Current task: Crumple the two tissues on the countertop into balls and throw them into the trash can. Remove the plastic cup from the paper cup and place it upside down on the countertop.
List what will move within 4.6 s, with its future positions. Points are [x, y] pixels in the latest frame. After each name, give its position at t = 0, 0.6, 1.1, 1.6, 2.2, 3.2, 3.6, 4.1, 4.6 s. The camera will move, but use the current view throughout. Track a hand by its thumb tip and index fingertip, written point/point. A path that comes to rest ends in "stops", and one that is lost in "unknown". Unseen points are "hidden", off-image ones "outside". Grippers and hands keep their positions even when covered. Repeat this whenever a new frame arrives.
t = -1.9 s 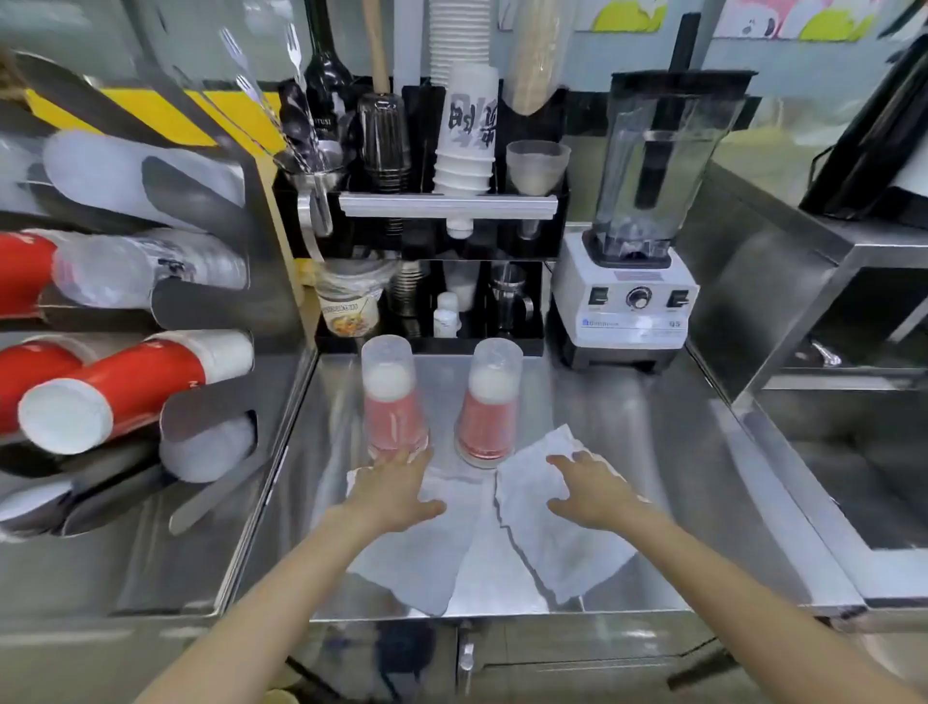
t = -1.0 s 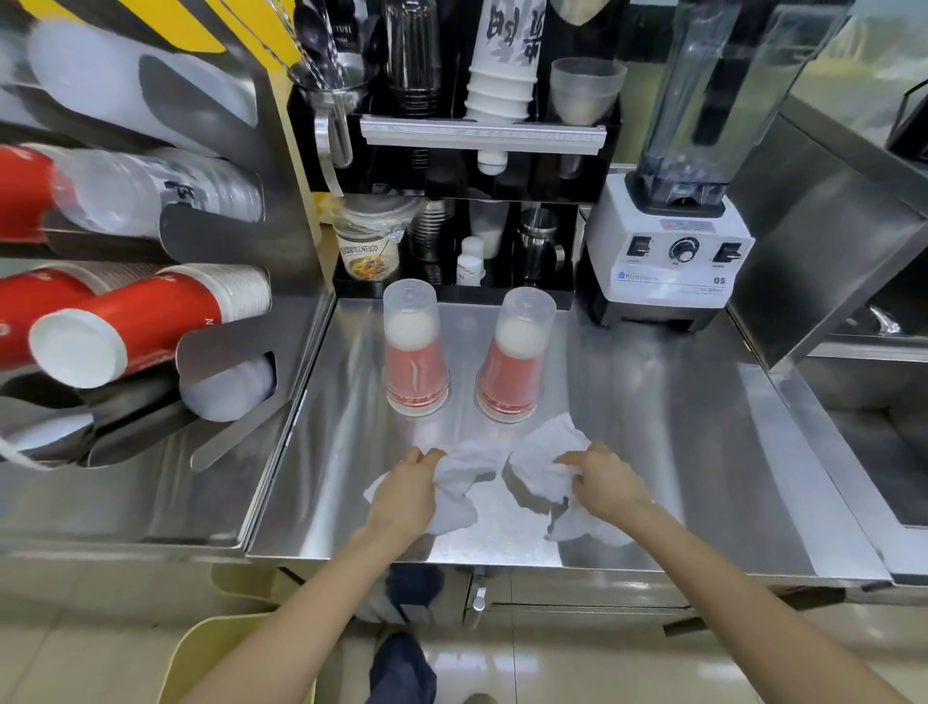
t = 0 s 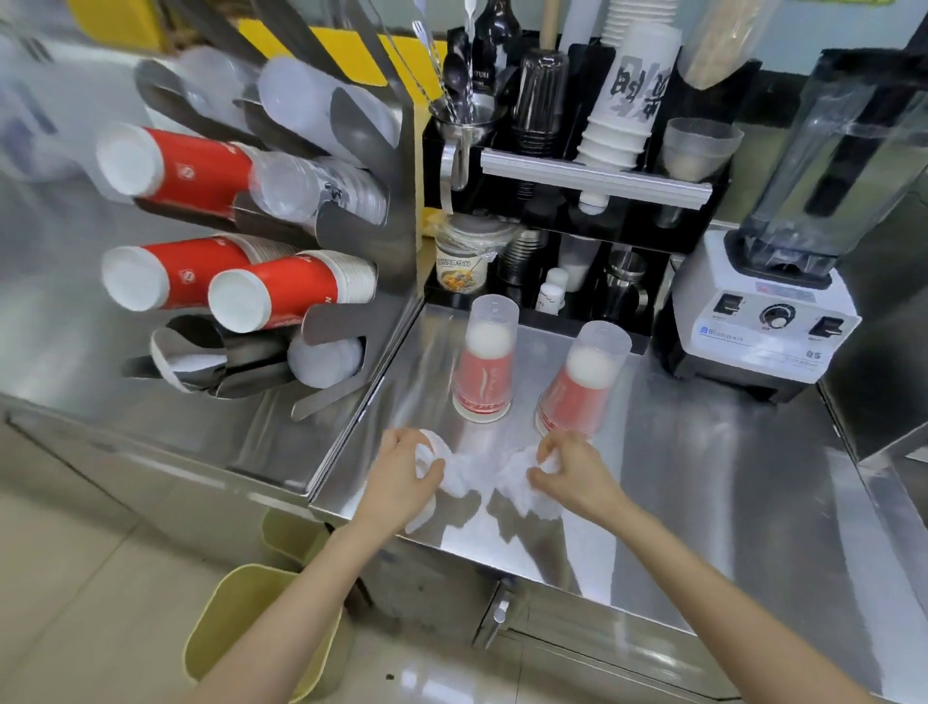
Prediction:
white tissue: [438, 472] [247, 517] [86, 593] [165, 610] [253, 645] [240, 641] stops
white tissue: [525, 480] [332, 502] [176, 572] [224, 587] [287, 642] [295, 649] stops
left hand: [432, 457]/[426, 443] [227, 512]/[243, 496] [74, 590]/[84, 581] [157, 605]/[161, 589] [241, 642]/[241, 623] [209, 632]/[193, 596] [164, 612]/[140, 558] [169, 537]/[170, 459] [299, 446]/[310, 378]
right hand: [526, 469]/[533, 456] [350, 487]/[326, 464] [198, 550]/[187, 550] [234, 568]/[226, 570] [284, 628]/[287, 617] [238, 626]/[250, 578] [198, 617]/[223, 546] [216, 534]/[257, 452] [354, 447]/[411, 382]

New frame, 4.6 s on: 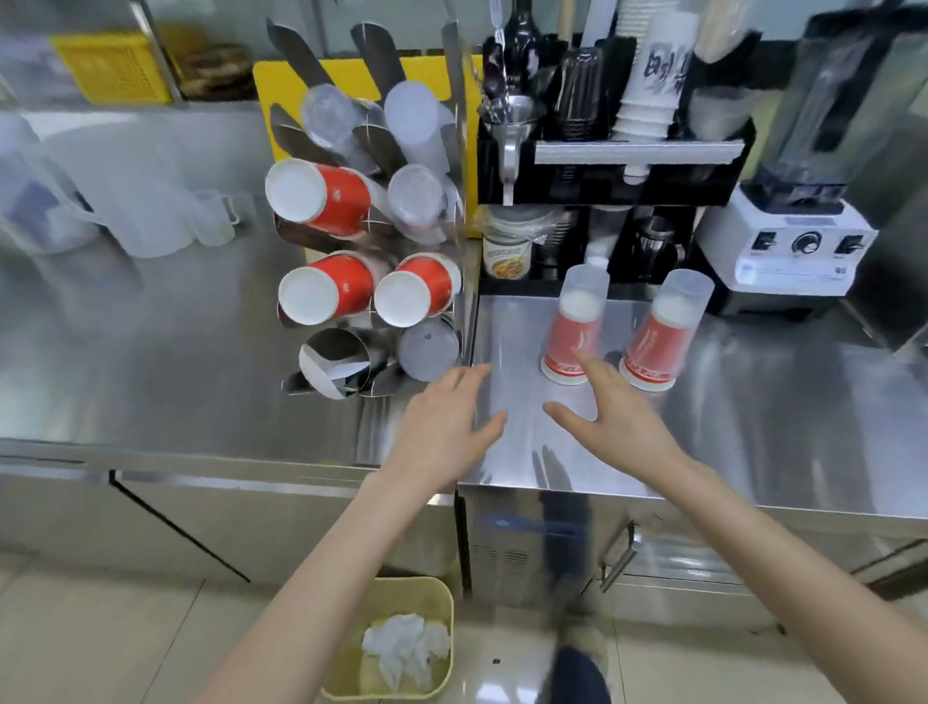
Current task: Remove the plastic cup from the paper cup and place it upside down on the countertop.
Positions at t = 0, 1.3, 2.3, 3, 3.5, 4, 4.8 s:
tall frosted plastic cup: [576, 322] [581, 305] [593, 305] [579, 364] [592, 363] stops
tall frosted plastic cup: [667, 328] [667, 328] [667, 328] [667, 328] [667, 328] [663, 334] [699, 237]
left hand: [511, 402]/[494, 348] [582, 332]/[556, 310] [591, 349]/[566, 309] [581, 397]/[557, 365] [656, 297]/[637, 246] [702, 298]/[692, 256] [736, 215]/[720, 167]
right hand: [548, 396]/[574, 337] [581, 299]/[585, 272] [594, 315]/[596, 268] [577, 379]/[582, 330] [709, 284]/[720, 254] [674, 324]/[688, 297] [693, 250]/[716, 200]

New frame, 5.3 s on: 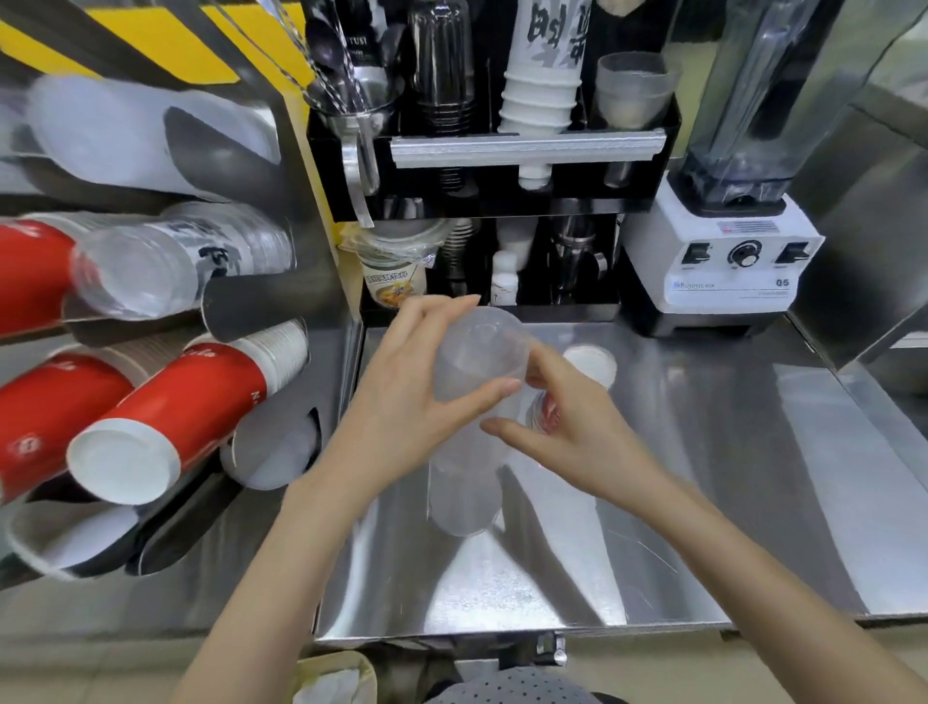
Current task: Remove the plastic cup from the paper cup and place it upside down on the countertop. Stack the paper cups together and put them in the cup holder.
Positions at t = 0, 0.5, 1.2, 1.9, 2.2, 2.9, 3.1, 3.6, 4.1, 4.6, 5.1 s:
tall frosted plastic cup: [476, 377] [431, 467] [436, 459] stops
short clear plastic cup: [465, 384] [465, 384] [465, 384] [463, 383] [459, 372] [544, 347] [569, 435] [572, 492] [579, 488] stops
left hand: [521, 384]/[487, 293] [451, 465]/[424, 399] [424, 344]/[416, 351] [450, 341]/[458, 360] [446, 328]/[466, 352] [530, 325]/[542, 320] [554, 415]/[564, 400] [560, 465]/[561, 450] [576, 420]/[539, 375] [586, 417]/[549, 379] [582, 413]/[546, 378]
right hand: [477, 421]/[486, 341] [437, 491]/[444, 422] [481, 390]/[499, 348] [461, 389]/[472, 348] [456, 379]/[471, 341] [548, 396]/[559, 310] [572, 471]/[581, 395] [577, 514]/[585, 449] [613, 420]/[635, 368] [576, 387]/[595, 349] [574, 383]/[591, 346]

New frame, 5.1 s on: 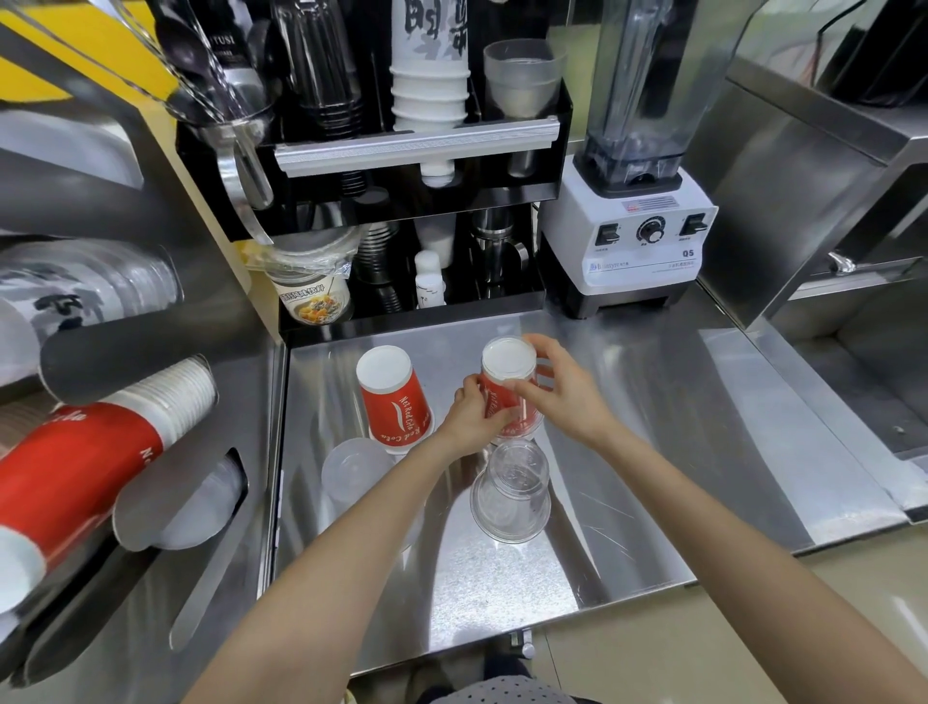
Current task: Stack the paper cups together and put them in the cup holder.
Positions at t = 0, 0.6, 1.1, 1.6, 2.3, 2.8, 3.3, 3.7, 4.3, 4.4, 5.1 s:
short clear plastic cup: [509, 386] [511, 384] [517, 380] [521, 370] [537, 371] [513, 462] [507, 482] stops
red paper cup: [509, 386] [509, 386] [509, 386] [509, 386] [509, 386] [509, 386] [509, 386] [509, 386] [520, 386] [519, 384] [373, 298]
left hand: [518, 408]/[481, 376] [518, 405]/[486, 373] [522, 402]/[489, 368] [526, 394]/[492, 366] [536, 422]/[510, 354] [516, 498]/[487, 437] [508, 514]/[482, 459] [524, 478]/[475, 397] [534, 386]/[510, 339] [533, 380]/[512, 335] [391, 292]/[366, 221]
right hand: [504, 381]/[517, 340] [501, 386]/[519, 338] [508, 381]/[523, 335] [510, 369]/[525, 326] [539, 386]/[559, 293] [509, 478]/[517, 402] [504, 497]/[514, 430] [544, 437]/[544, 384] [528, 408]/[535, 354] [529, 402]/[534, 349] [427, 287]/[391, 251]

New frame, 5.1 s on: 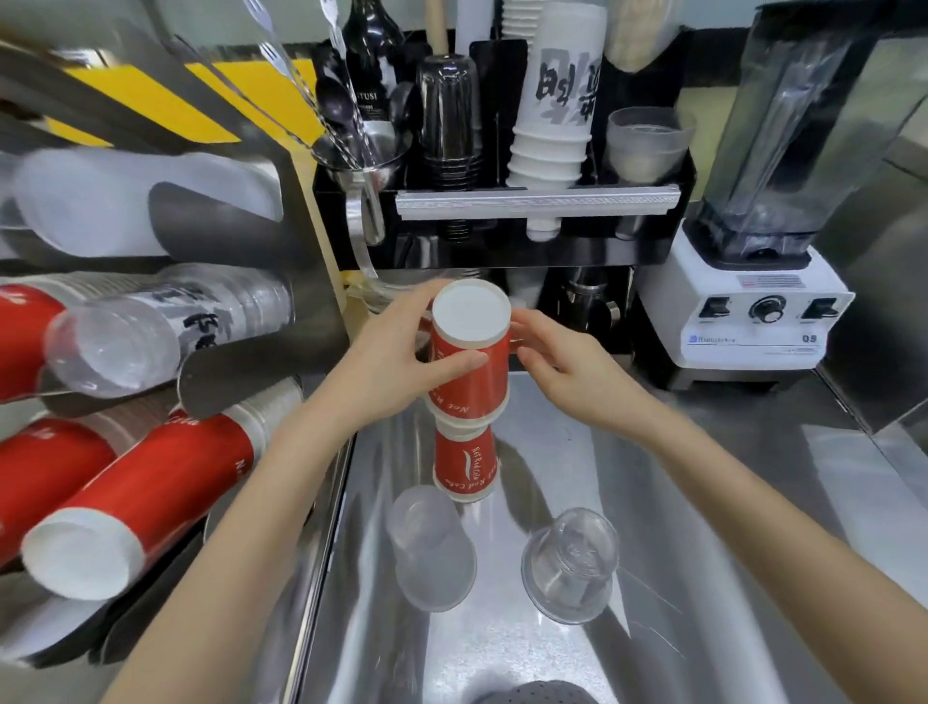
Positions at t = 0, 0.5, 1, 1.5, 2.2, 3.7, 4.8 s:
red paper cup: [470, 353] [448, 433] [457, 439] [460, 429] [409, 382] [72, 542] [123, 518]
left hand: [491, 352]/[477, 279] [457, 432]/[445, 382] [461, 461]/[438, 401] [462, 452]/[435, 414] [383, 414]/[365, 345] outside [333, 598]/[315, 468]
right hand: [522, 346]/[492, 305] [474, 427]/[459, 396] [461, 460]/[468, 387] [452, 438]/[460, 378] [407, 450]/[411, 310] [80, 600]/[28, 485] [385, 586]/[426, 460]

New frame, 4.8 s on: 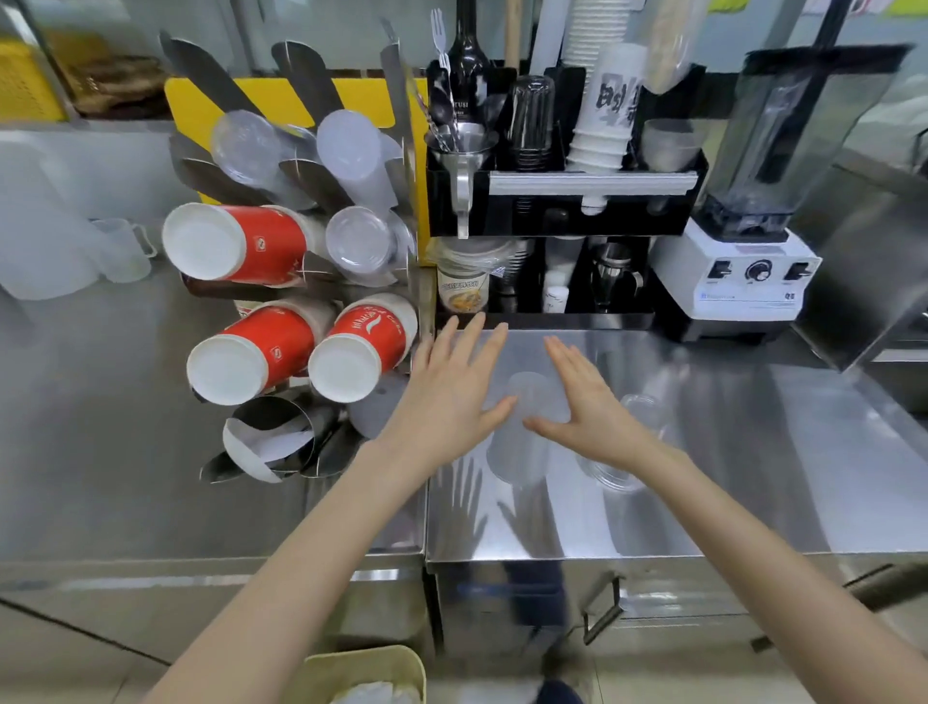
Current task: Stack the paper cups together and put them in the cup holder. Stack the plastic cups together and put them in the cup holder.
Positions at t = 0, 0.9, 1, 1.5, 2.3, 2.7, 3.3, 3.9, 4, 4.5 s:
tall frosted plastic cup: [522, 428] [523, 430] [520, 430] [531, 371] [415, 136] [325, 54] [337, 85] [359, 150] [363, 147] [344, 151]
left hand: [515, 389]/[499, 312] [543, 421]/[513, 367] [541, 419]/[511, 365] [555, 370]/[521, 290] [419, 93]/outside [327, 2]/outside [346, 44]/outside [368, 146]/[326, 91] [370, 143]/[327, 81] [451, 167]/[424, 72]
right hand: [522, 416]/[546, 333] [542, 468]/[541, 430] [548, 461]/[542, 434] [557, 400]/[551, 394] [465, 179]/[458, 172] [396, 80]/[385, 78] [388, 81]/[378, 85] [385, 114]/[372, 117] [388, 113]/[373, 112] [464, 184]/[461, 132]

